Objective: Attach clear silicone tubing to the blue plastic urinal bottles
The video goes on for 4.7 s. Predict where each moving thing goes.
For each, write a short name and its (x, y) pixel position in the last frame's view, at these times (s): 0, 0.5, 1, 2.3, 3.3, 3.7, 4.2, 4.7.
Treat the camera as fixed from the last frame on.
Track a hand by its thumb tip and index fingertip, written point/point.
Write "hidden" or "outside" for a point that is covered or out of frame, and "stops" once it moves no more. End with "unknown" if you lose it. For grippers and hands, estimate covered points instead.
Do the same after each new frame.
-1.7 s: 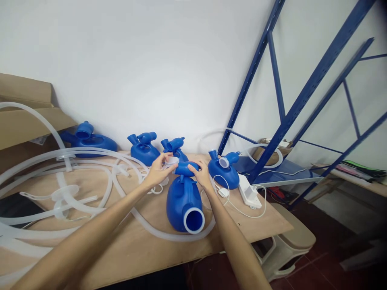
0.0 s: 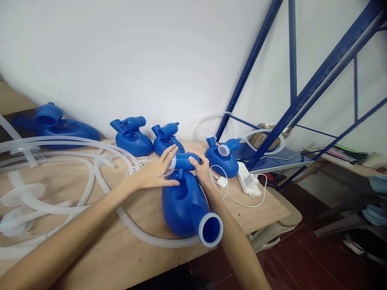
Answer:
blue plastic urinal bottle: (184, 206) (180, 199) (173, 192) (171, 194) (171, 192) (172, 193) (173, 196) (173, 199)
blue urinal funnel attachment: (186, 161) (187, 157) (182, 154) (183, 155) (182, 155) (183, 155) stops
white silicone ring: (173, 163) (174, 154) (170, 148) (170, 148) (169, 150) stops
left hand: (179, 182)/(179, 147) (174, 172)/(168, 177) (175, 162)/(173, 165) (173, 165)/(175, 162) (169, 168)/(174, 165) (171, 166)/(176, 164) (172, 167)/(172, 164) (174, 168)/(172, 166)

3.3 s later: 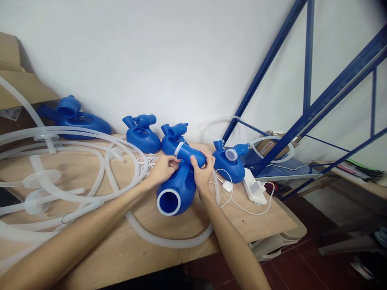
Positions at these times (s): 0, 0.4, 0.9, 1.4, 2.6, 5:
blue plastic urinal bottle: (177, 190) (178, 191) (179, 194) (179, 197) (182, 197) (185, 177)
blue urinal funnel attachment: (190, 155) (192, 155) (193, 155) (193, 157) (193, 157) (203, 153)
left hand: (177, 167)/(182, 164) (179, 164)/(184, 163) (180, 165)/(180, 163) (183, 167)/(180, 165) (182, 166)/(179, 165) (67, 183)/(62, 177)
right hand: (193, 156)/(198, 151) (195, 156)/(199, 152) (198, 156)/(200, 152) (197, 157)/(201, 152) (199, 157)/(201, 152) (196, 156)/(207, 145)

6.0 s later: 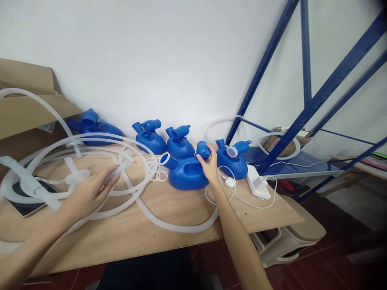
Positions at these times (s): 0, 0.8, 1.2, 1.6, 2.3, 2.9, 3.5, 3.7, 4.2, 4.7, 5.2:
blue urinal funnel attachment: (204, 150) (210, 142) (199, 123) (191, 118) (189, 136) (204, 129) (197, 136) (196, 136) (199, 137) (195, 137) (192, 139)
white silicone ring: hidden hidden hidden (215, 110) (211, 131) (230, 125) (222, 129) (223, 132) (228, 138) (222, 133) (221, 136)
clear silicone tube: (85, 139) (99, 143) (86, 146) (56, 149) (73, 145) (73, 153) (65, 151) (60, 155) (70, 158) (66, 143) (65, 145)
left hand: (115, 177)/(119, 168) (191, 162)/(195, 157) (188, 144)/(190, 144) (162, 134)/(165, 135) (161, 148)/(163, 146) (164, 136)/(166, 129) (161, 142)/(148, 152) (164, 141)/(150, 156) (167, 136)/(153, 160) (169, 149)/(162, 155) (172, 152)/(161, 157)
right hand: (198, 154)/(207, 144) (208, 149)/(219, 140) (190, 136)/(223, 125) (207, 124)/(225, 100) (191, 136)/(200, 128) (213, 117)/(215, 120) (206, 121)/(209, 125) (207, 128)/(211, 127) (210, 134)/(217, 133) (205, 125)/(207, 129) (203, 127)/(205, 132)

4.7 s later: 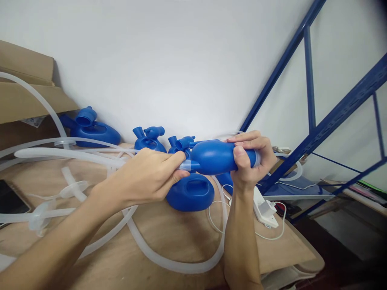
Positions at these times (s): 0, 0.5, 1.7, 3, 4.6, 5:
blue urinal funnel attachment: (219, 157) (218, 160) (219, 142) (219, 144) hidden (268, 143)
white silicone ring: (257, 159) (261, 164) (250, 149) (252, 162) hidden (290, 159)
clear silicone tube: (54, 152) (52, 155) (41, 110) (58, 136) (167, 88) (134, 97)
translucent cap with strap: (74, 189) (74, 189) (74, 189) (74, 189) (94, 180) (96, 164)
left hand: (188, 169)/(176, 173) (194, 174)/(176, 179) (168, 136)/(174, 140) (185, 145)/(176, 162) (100, 195)/(102, 183) (105, 170)/(103, 171)
right hand: (234, 145)/(236, 149) (235, 148)/(237, 155) (240, 134)/(233, 136) (232, 146)/(236, 144) unknown

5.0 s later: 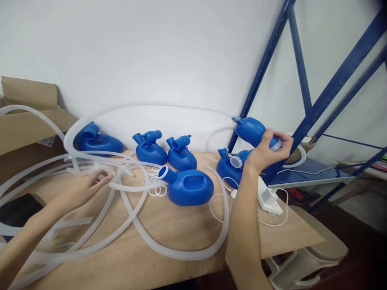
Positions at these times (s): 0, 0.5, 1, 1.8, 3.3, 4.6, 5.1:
blue urinal funnel attachment: (254, 132) (238, 133) (194, 143) (181, 162) (181, 167) (182, 167) hidden
white silicone ring: (276, 145) (258, 140) (212, 142) hidden hidden hidden hidden
clear silicone tube: (121, 110) (128, 105) (100, 126) (96, 136) (100, 135) (100, 138) (111, 142)
translucent cap with strap: (100, 172) (133, 156) (135, 167) (163, 171) (163, 177) (164, 183) (166, 183)
left hand: (108, 176)/(108, 178) (121, 165)/(126, 158) (123, 171)/(133, 164) (162, 178)/(167, 165) (167, 191)/(168, 174) (169, 193)/(177, 180) (171, 188)/(177, 185)
right hand: (274, 131)/(273, 135) (249, 128)/(250, 132) (195, 139)/(203, 135) (181, 158)/(183, 160) stops

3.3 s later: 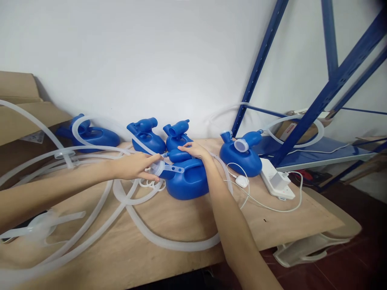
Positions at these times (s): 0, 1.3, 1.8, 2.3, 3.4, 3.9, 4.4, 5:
blue urinal funnel attachment: (180, 155) (181, 155) hidden hidden (179, 148) (170, 149) stops
clear silicone tube: (77, 125) (78, 129) (83, 130) (68, 128) (75, 124) (70, 128) stops
translucent cap with strap: (158, 167) (158, 173) (160, 173) (158, 171) (166, 158) hidden hidden (166, 159)
left hand: (162, 181)/(164, 164) (164, 184)/(173, 170) (165, 179)/(172, 175) (167, 178)/(174, 169) (168, 165)/(171, 162) (171, 167)/(171, 162) (171, 165)/(172, 163) (167, 156)/(160, 160)

